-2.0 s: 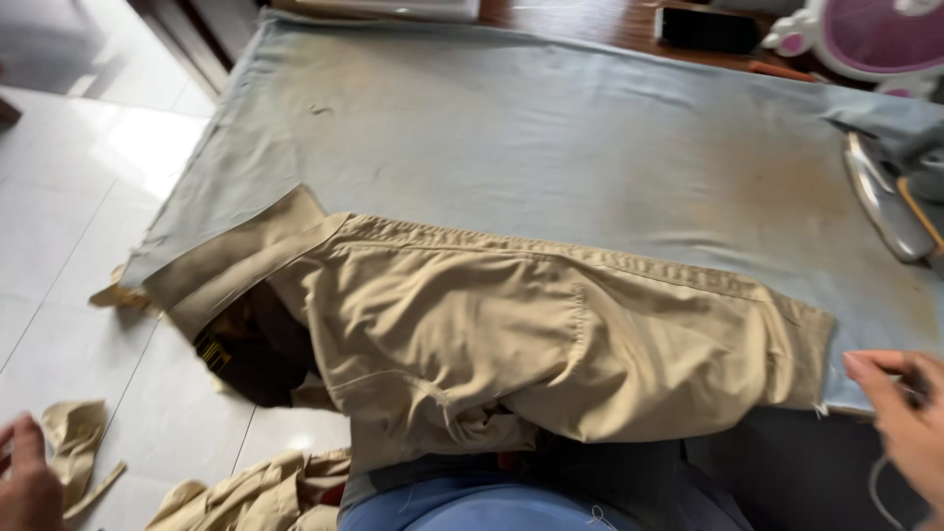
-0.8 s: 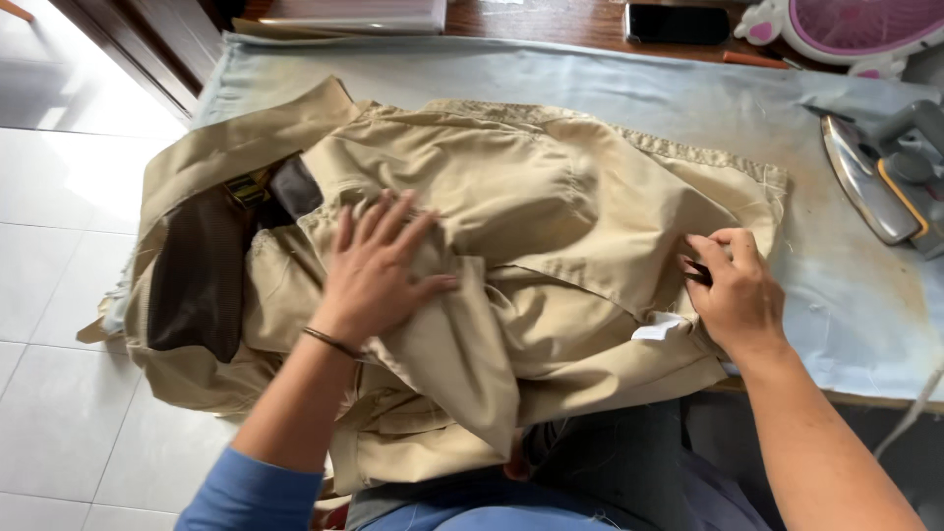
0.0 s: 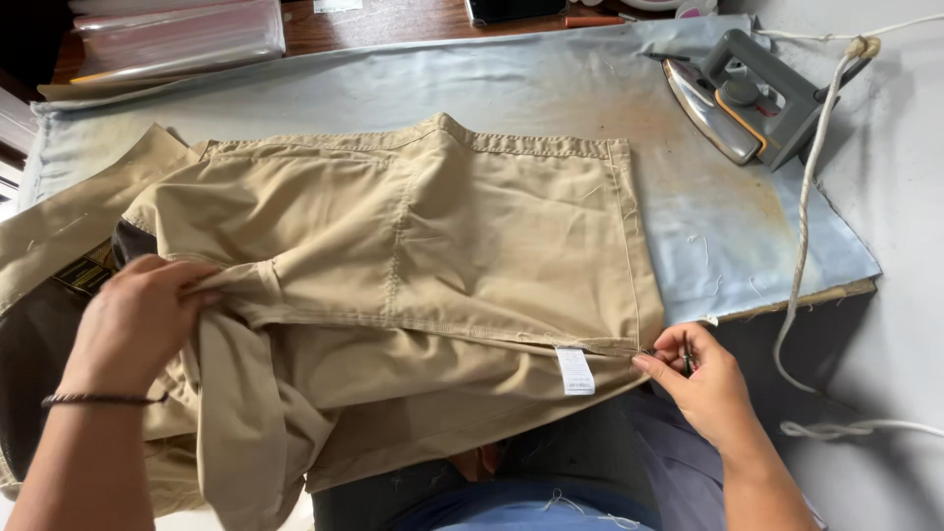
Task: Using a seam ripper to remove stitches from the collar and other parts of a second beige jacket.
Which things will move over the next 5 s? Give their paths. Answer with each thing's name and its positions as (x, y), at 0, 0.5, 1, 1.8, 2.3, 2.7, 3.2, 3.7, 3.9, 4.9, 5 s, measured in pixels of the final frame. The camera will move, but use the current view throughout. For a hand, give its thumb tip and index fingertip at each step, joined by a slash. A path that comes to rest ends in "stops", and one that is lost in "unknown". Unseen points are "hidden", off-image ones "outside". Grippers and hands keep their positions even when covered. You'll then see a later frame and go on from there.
beige jacket: (354, 288) (352, 298) (350, 289) (351, 291) (348, 296) (350, 299) (352, 296) (345, 299) (336, 305) (357, 279) (354, 280)
small black thread snips: (686, 355) (636, 345) (637, 339) (581, 333) (563, 338) (549, 334) (544, 348) (592, 328) (595, 323) hidden hidden
left hand: (208, 300)/(215, 275) (462, 372)/(466, 319) (553, 356)/(555, 351) (543, 323)/(534, 325) (533, 318)/(528, 320) (529, 316)/(527, 320) (524, 315)/(523, 322) (405, 330)/(419, 319) (427, 273)/(420, 253) (469, 354)/(460, 287) (468, 354)/(461, 288)
right hand: (640, 368)/(661, 362) (603, 352)/(608, 320) (599, 353)/(607, 319) (570, 343)/(569, 342) (552, 351)/(555, 351) (538, 344)/(544, 349) (531, 358)/(540, 358) (570, 327)/(558, 312) (573, 323)/(570, 315) (638, 176)/(642, 176) (682, 160)/(686, 166)

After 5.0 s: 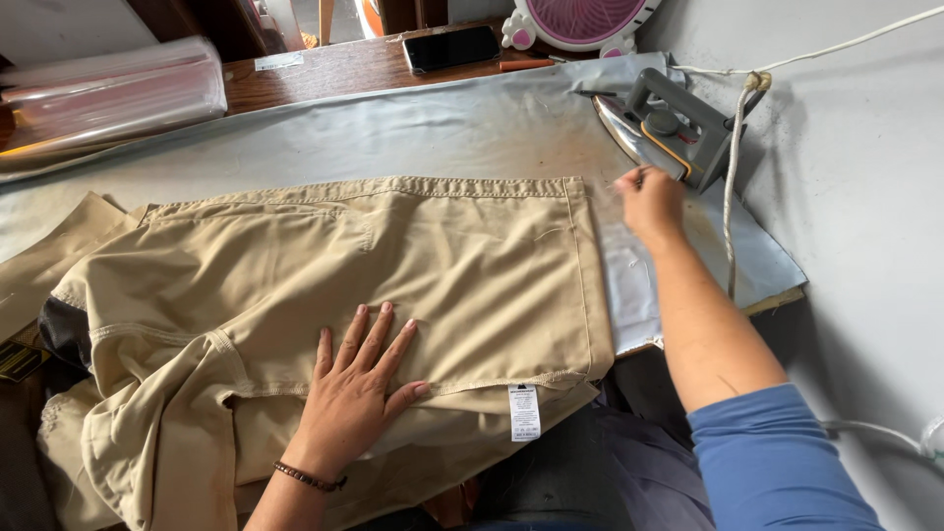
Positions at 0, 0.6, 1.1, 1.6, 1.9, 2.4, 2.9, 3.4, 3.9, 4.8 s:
beige jacket: (310, 332) (313, 332) (334, 332) (342, 334) stops
small black thread snips: hidden (700, 243) (625, 382) (659, 395) (652, 409) (641, 370) (616, 378) (612, 375) (609, 381) (625, 386)
left hand: (426, 399)/(413, 333) (427, 396)/(414, 331) (533, 419)/(543, 363) (556, 409)/(565, 383) (613, 398)/(603, 398) (589, 359)/(586, 367) (594, 362)/(591, 367) (597, 364)/(595, 370) (601, 366)/(600, 373) (599, 355)/(598, 359)
right hand: (618, 187)/(623, 192) (663, 262)/(667, 280) (580, 392)/(593, 389) (620, 395)/(619, 401) (615, 402)/(616, 403) (607, 368)/(607, 380) (614, 391)/(622, 384) (618, 392)/(624, 386) (622, 398)/(626, 397) (628, 397)/(621, 384)

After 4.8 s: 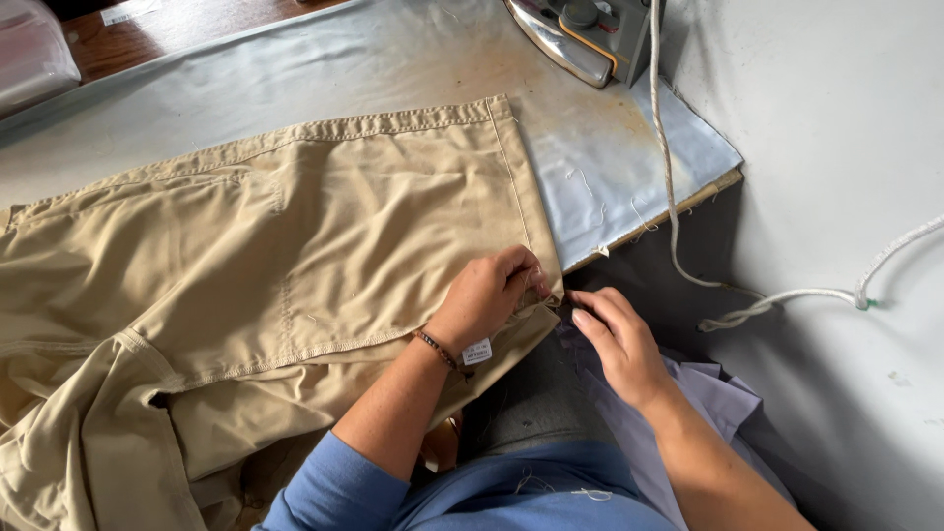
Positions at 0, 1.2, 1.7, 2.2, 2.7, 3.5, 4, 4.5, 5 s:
beige jacket: (265, 302) (264, 303) (265, 299) (261, 298) (257, 309) (232, 322) (228, 337) (220, 336) (219, 328)
small black thread snips: (572, 305) (595, 311) (612, 300) (549, 290) (514, 276) (513, 263) (507, 280) (469, 305) (470, 310)
left hand: (542, 279)/(543, 284) (558, 365)/(562, 311) (553, 314)/(551, 317) (518, 273)/(514, 275) (493, 258)/(492, 265) (465, 314)/(451, 302) (429, 298)/(433, 309) (440, 307)/(438, 308) (423, 299)/(427, 303)
right hand: (575, 316)/(570, 305) (556, 329)/(561, 331) (575, 307)/(572, 313) (543, 303)/(546, 287) (518, 288)/(519, 281) (480, 271)/(471, 267) (497, 263)/(472, 258) (468, 318)/(470, 306) (469, 322)/(470, 313)

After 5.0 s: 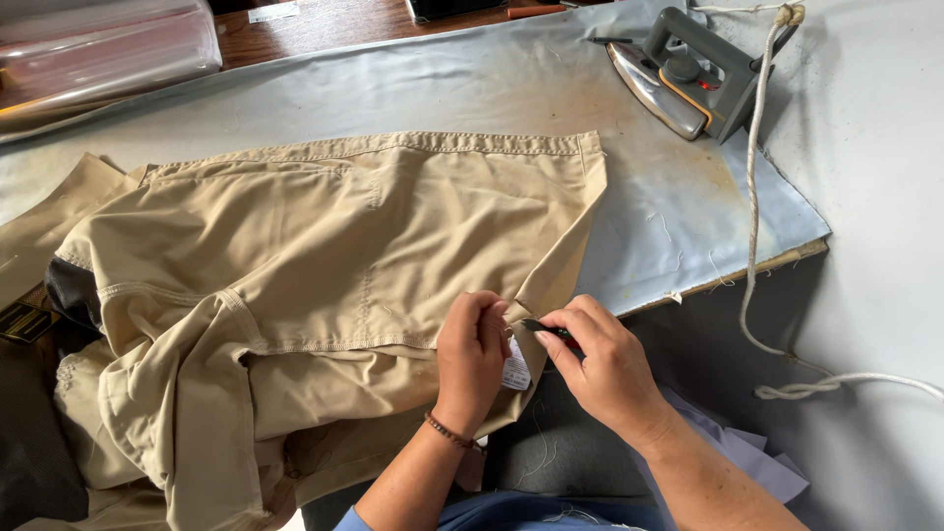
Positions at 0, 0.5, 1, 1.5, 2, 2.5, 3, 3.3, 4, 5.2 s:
beige jacket: (317, 302) (329, 299) (326, 299) (330, 298) (326, 302) (328, 299) (325, 300) (325, 299) (326, 300) (307, 330)
small black thread snips: (546, 329) (614, 320) (587, 330) (603, 346) (582, 341) (573, 334) (571, 337) (579, 343) (554, 333) (602, 314)
left hand: (502, 311)/(504, 315) (554, 371)/(526, 309) (545, 325)/(545, 326) (543, 313)/(541, 324) (534, 308)/(533, 323) (537, 310)/(534, 325) (537, 311)/(536, 326) (538, 312)/(537, 325) (544, 315)/(541, 330) (236, 425)/(204, 394)
right hand: (543, 341)/(545, 332) (587, 323)/(572, 306) (545, 321)/(545, 318) (565, 337)/(564, 342) (572, 358)/(576, 335) (568, 350)/(565, 338) (570, 351)/(567, 341) (570, 353)/(569, 342) (563, 346)/(563, 331) (582, 307)/(572, 296)

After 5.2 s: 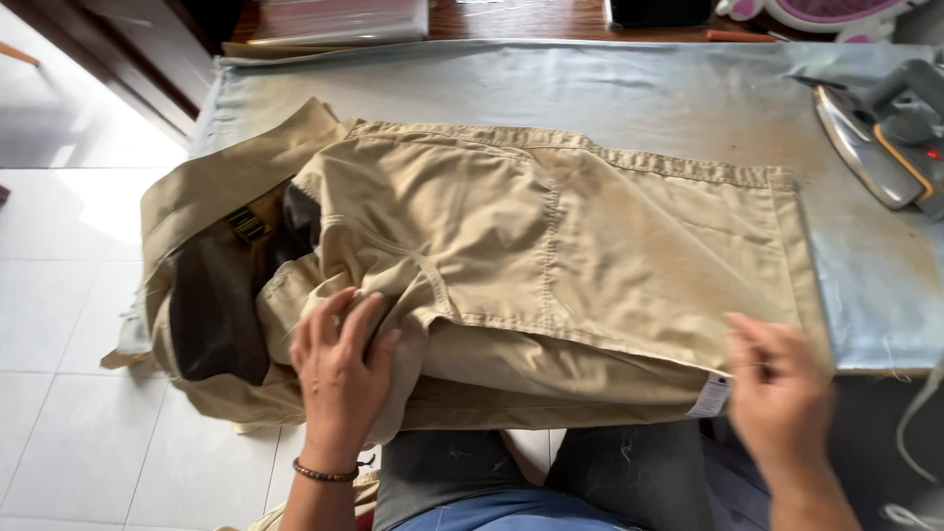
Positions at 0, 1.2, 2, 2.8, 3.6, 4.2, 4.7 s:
small black thread snips: (763, 358) (788, 317) (657, 302) (805, 262) (589, 260) (577, 260) (635, 252)
left hand: (394, 340)/(381, 305) (359, 249)/(362, 239) (457, 289)/(429, 221) (465, 267)/(470, 228) (563, 250)/(558, 243) (565, 250)/(560, 244) (595, 311)/(600, 311)
right hand: (740, 344)/(733, 331) (723, 316)/(759, 312) (626, 323)/(633, 297) (772, 274)/(802, 247) (581, 270)/(587, 261) (580, 274)/(588, 265) (624, 254)/(629, 252)

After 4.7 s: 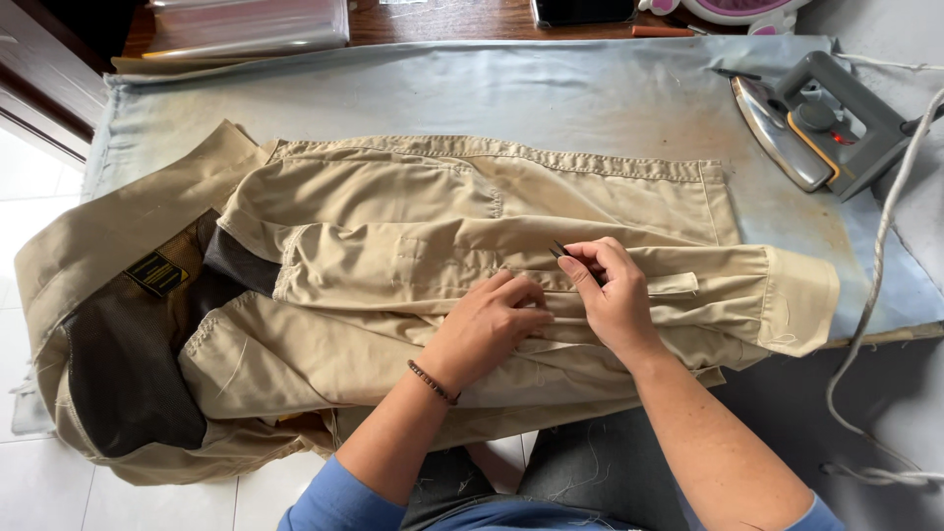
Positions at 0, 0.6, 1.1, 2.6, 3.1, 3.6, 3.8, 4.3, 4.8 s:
beige jacket: (406, 295) (417, 299) (417, 299) (403, 297) (427, 288) (444, 275) (434, 280) (451, 280) (453, 277)
small black thread snips: (575, 261) (581, 357) (682, 435) (594, 261) (879, 326) (795, 365) (872, 374) (812, 329) (838, 331)
left hand: (542, 327)/(547, 328) (422, 480)/(387, 498) (358, 417)/(379, 412) (329, 315)/(302, 290) (375, 314)/(347, 251) (375, 310)/(349, 252) (375, 310)/(345, 252) (377, 309)/(348, 251) (757, 347)/(797, 310)
right hand: (565, 265)/(570, 262) (545, 397)/(541, 352) (650, 465)/(629, 447) (577, 266)/(580, 248) (858, 312)/(862, 303) (748, 365)/(759, 356) (840, 357)/(835, 371) (779, 318)/(780, 337) (794, 324)/(799, 345)

